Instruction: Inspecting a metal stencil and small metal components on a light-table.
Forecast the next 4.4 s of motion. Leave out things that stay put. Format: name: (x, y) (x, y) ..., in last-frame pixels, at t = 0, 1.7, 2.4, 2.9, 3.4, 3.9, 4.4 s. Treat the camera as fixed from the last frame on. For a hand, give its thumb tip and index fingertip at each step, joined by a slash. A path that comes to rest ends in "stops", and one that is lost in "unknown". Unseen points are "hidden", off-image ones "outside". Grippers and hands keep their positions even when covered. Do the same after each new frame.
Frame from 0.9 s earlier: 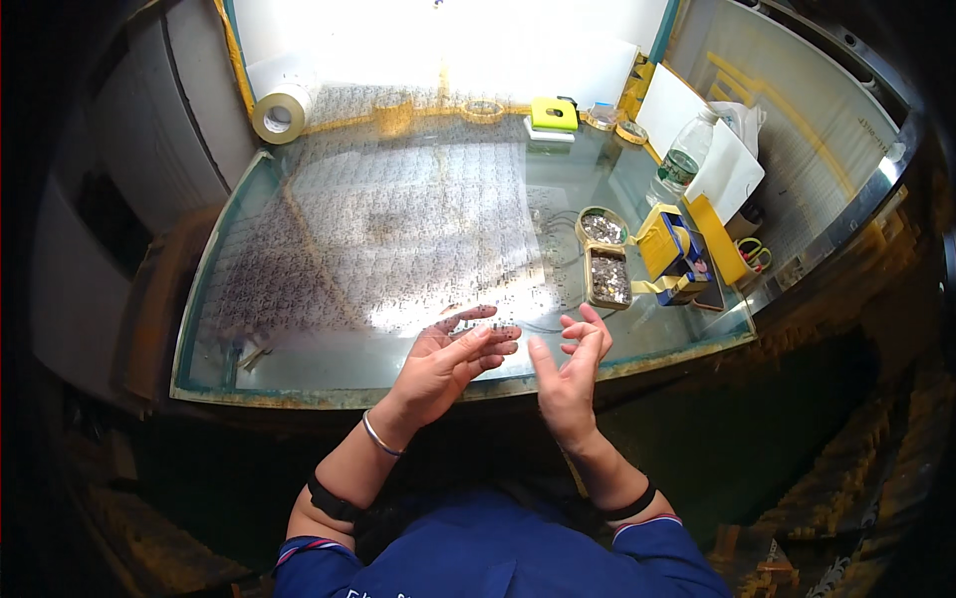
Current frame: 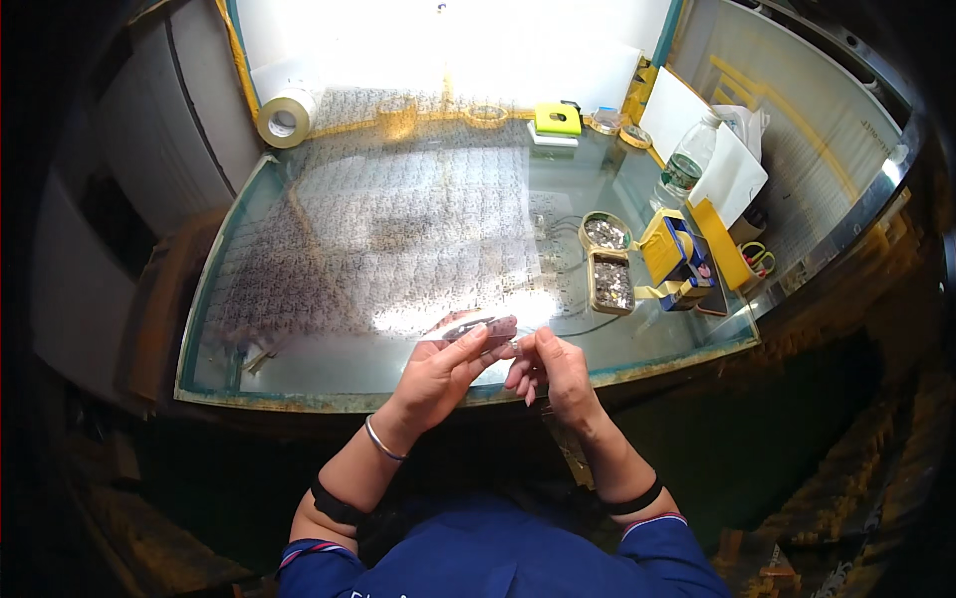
large translucent patterned stencil sheet: (388, 221) (341, 277) (369, 268) (386, 261) (403, 251) (409, 251) (409, 241)
left hand: (478, 332)/(493, 313) (182, 434)/(182, 419) (179, 311)/(170, 285) (454, 366)/(505, 382) (464, 376)/(467, 382) (492, 376)/(501, 369) (506, 346)/(517, 337)
right hand: (538, 331)/(508, 355) (540, 328)/(530, 304) (517, 408)/(513, 366) (513, 374)/(502, 365) (617, 293)/(623, 277) (605, 288)/(609, 283) (613, 284)/(614, 280)

